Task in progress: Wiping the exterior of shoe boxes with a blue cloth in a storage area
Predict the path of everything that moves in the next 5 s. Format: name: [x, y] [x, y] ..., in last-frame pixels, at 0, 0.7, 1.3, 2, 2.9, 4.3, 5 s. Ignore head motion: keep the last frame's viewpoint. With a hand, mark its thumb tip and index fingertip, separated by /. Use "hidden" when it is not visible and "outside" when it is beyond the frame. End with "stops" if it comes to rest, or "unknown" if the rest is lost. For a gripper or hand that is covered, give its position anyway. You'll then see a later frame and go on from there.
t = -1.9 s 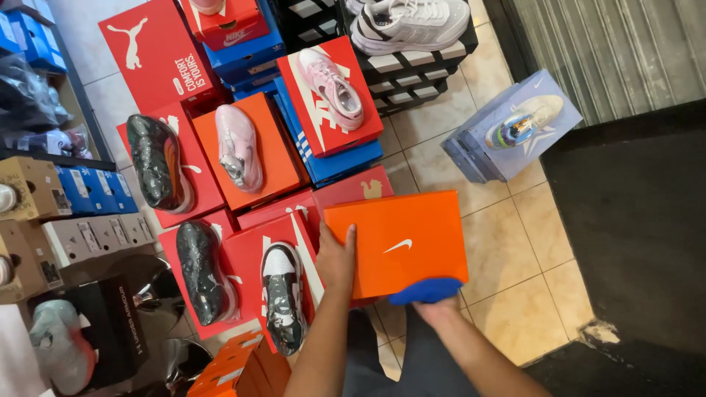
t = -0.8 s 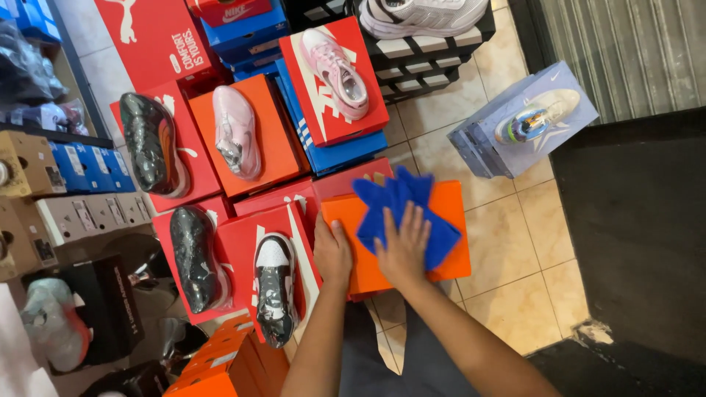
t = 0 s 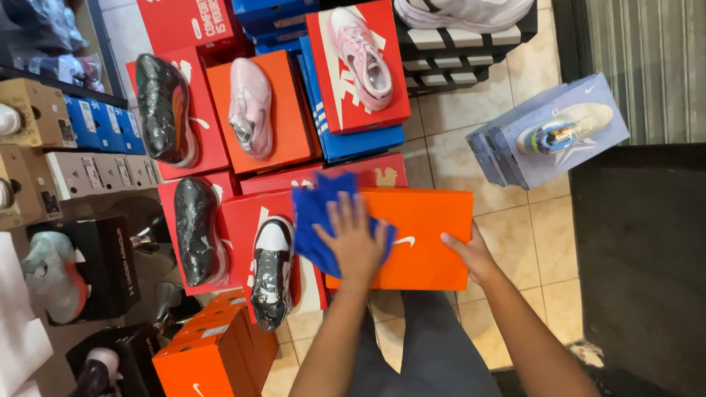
blue cloth: [334, 224] [340, 265] [333, 187] [299, 201] [353, 353] [435, 301] [368, 290]
orange Nike shoe box: [402, 239] [403, 242] [396, 244] [393, 245] [394, 350] [397, 296] [392, 281]
left hand: [383, 224]/[360, 194] [333, 236]/[329, 226] [394, 173]/[375, 175] [310, 195]/[306, 192] [325, 350]/[343, 325] [325, 336]/[312, 318] [328, 333]/[325, 307]
right hand: [433, 234]/[448, 209] [439, 235]/[452, 210] [428, 238]/[444, 209] [427, 233]/[449, 204] [394, 385]/[390, 306] [419, 321]/[427, 279] [361, 316]/[343, 296]

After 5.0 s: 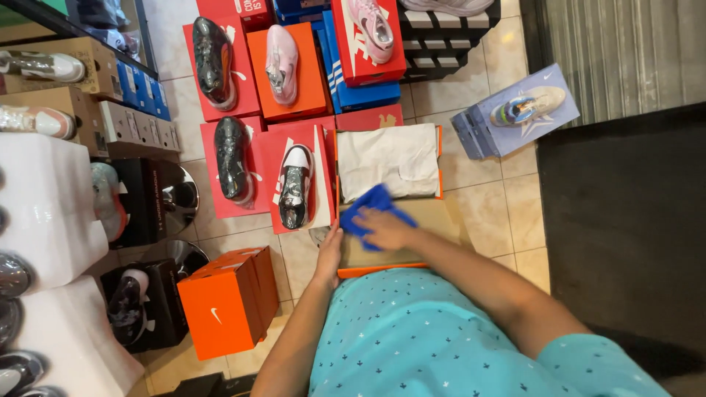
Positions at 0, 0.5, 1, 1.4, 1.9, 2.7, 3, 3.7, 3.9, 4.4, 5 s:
blue cloth: [373, 215] [387, 218] [399, 211] [424, 224] [384, 238] [421, 221] [377, 242] [444, 208] [438, 207] [452, 205] [272, 302]
orange Nike shoe box: [395, 198] [391, 201] [390, 199] [390, 200] [386, 200] [392, 202] [388, 204] [388, 173] [384, 175] [385, 184] [223, 340]
left hand: [343, 227]/[340, 214] [336, 227]/[334, 218] [336, 225]/[334, 213] [329, 224]/[327, 214] [328, 221]/[327, 215] [336, 224]/[333, 216] [334, 214]/[339, 216] [342, 173]/[334, 174] [336, 177]/[329, 178] [329, 202]/[319, 198] [209, 392]/[213, 385]
right hand: [365, 237]/[352, 219] [370, 236]/[363, 216] [383, 226]/[378, 206] [411, 246]/[403, 226] [387, 265]/[370, 255] [404, 236]/[399, 213] [372, 246]/[358, 231] [442, 181]/[443, 176] [426, 179]/[428, 186] [437, 178]/[436, 185] [236, 295]/[235, 274]

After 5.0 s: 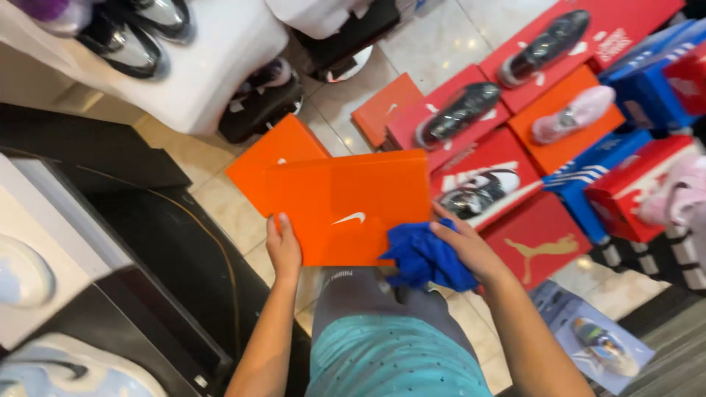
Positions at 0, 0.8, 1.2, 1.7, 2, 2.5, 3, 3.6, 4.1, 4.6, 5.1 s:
blue cloth: [427, 257] [318, 148] [315, 138] [316, 138] [317, 139] [327, 131] [403, 58] [457, 65] [439, 71] [439, 86] [438, 84]
orange Nike shoe box: [350, 212] [274, 174] [272, 170] [271, 166] [270, 167] [277, 163] [337, 123] stops
orange Nike shoe box: [387, 109] [387, 109] [387, 109] [387, 109] [387, 109] [387, 109] [387, 109] [409, 94] [406, 100] [413, 117] [427, 107]
left hand: [282, 213]/[280, 208] [240, 191]/[245, 193] [237, 184]/[241, 186] [235, 173]/[242, 176] [236, 173]/[242, 177] [242, 180]/[226, 181] [376, 80]/[368, 76] [382, 122]/[382, 124] [388, 99]/[378, 110] [383, 112]/[378, 124] [376, 122]/[372, 128]
right hand: [424, 221]/[426, 200] [304, 125]/[308, 118] [301, 115]/[304, 110] [304, 117]/[307, 111] [304, 116]/[307, 112] [316, 103]/[318, 106] [410, 35]/[418, 38] [432, 53]/[441, 57] [430, 57]/[436, 65] [420, 63]/[432, 66] [428, 67]/[439, 64]

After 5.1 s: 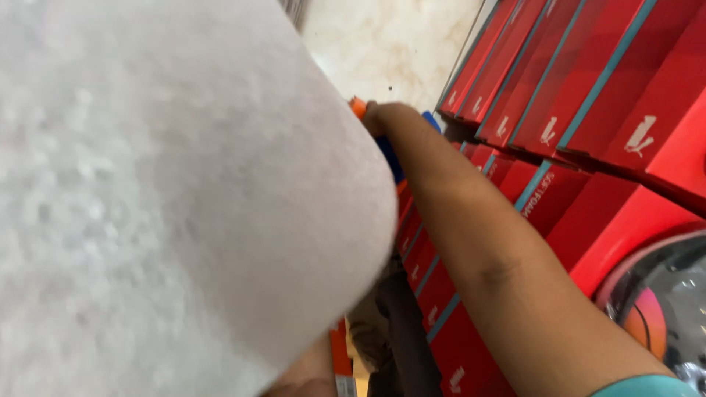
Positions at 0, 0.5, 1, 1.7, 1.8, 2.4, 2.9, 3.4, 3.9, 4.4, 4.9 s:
blue cloth: [399, 149] [390, 152] [520, 270] outside outside [660, 380] outside outside [661, 372] [703, 377] [685, 278]
orange Nike shoe box: [381, 149] [354, 194] [478, 351] outside outside outside outside outside outside outside outside
left hand: [320, 206]/[319, 210] [300, 234]/[288, 221] [310, 350]/[285, 310] outside outside outside/[657, 283] [678, 297]/[636, 273] [689, 311]/[666, 280] [692, 317]/[666, 287] outside/[679, 283] [665, 295]/[626, 273]
right hand: [364, 137]/[371, 102] [374, 124]/[372, 121] [573, 227]/[475, 91] outside outside [693, 370]/[671, 349] outside [684, 396]/outside outside outside/[671, 391] [689, 275]/[668, 243]

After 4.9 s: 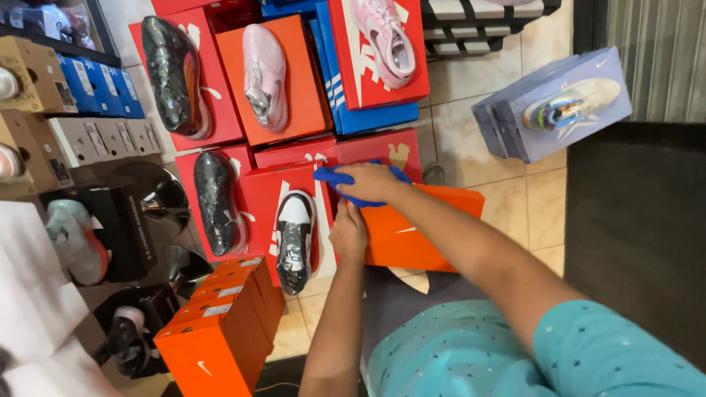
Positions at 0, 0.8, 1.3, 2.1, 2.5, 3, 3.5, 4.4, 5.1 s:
blue cloth: [359, 184] [409, 186] [387, 194] [458, 213] [404, 237] [476, 214] [481, 192] [372, 271] [432, 267]
left hand: [352, 202]/[347, 198] [347, 206]/[344, 204] [338, 204]/[337, 193] [346, 208]/[343, 195] [349, 207]/[346, 194] [367, 209]/[345, 199] stops
right hand: [338, 187]/[334, 172] [389, 184]/[389, 180] [358, 222]/[358, 188] [424, 239]/[421, 208] [383, 269]/[371, 241] [464, 207]/[474, 189] [476, 177]/[480, 168] [376, 250]/[385, 239] [430, 242]/[424, 223]

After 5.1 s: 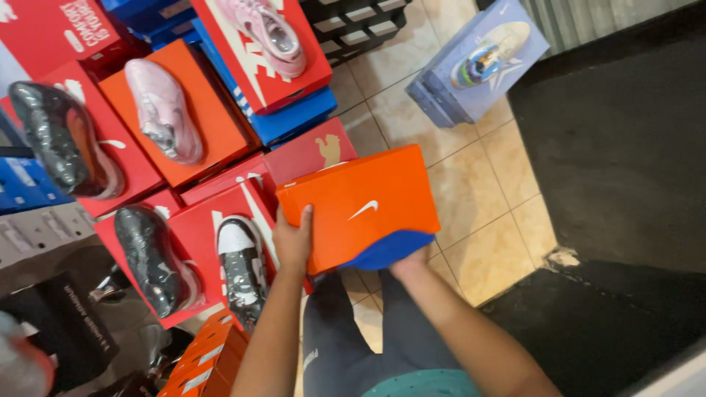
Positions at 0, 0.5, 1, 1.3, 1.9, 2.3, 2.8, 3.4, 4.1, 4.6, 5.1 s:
blue cloth: [388, 249] [344, 258] [391, 242] [412, 192] [328, 226] [331, 223] [283, 212] [300, 251] [309, 214] [347, 197] [401, 177]
orange Nike shoe box: [360, 207] [357, 201] [355, 203] [352, 207] [358, 209] [359, 209] [355, 206] [360, 205] [357, 201] [347, 199] [346, 202]
left hand: [310, 205]/[285, 199] [303, 202]/[278, 200] [300, 201]/[275, 197] [299, 204]/[273, 200] [255, 219]/[248, 211] [364, 224]/[343, 197] [270, 197]/[278, 206] [282, 231]/[283, 237] [331, 201]/[317, 177] [260, 195]/[234, 183] [267, 205]/[261, 195]
right hand: [380, 224]/[369, 205] [365, 230]/[346, 214] [412, 205]/[409, 193] [391, 200]/[406, 168] [390, 196]/[400, 173] [391, 201]/[401, 171] [389, 200]/[400, 173] [393, 198]/[403, 174] [389, 194]/[399, 172] [410, 186]/[440, 154] [374, 203]/[377, 167]

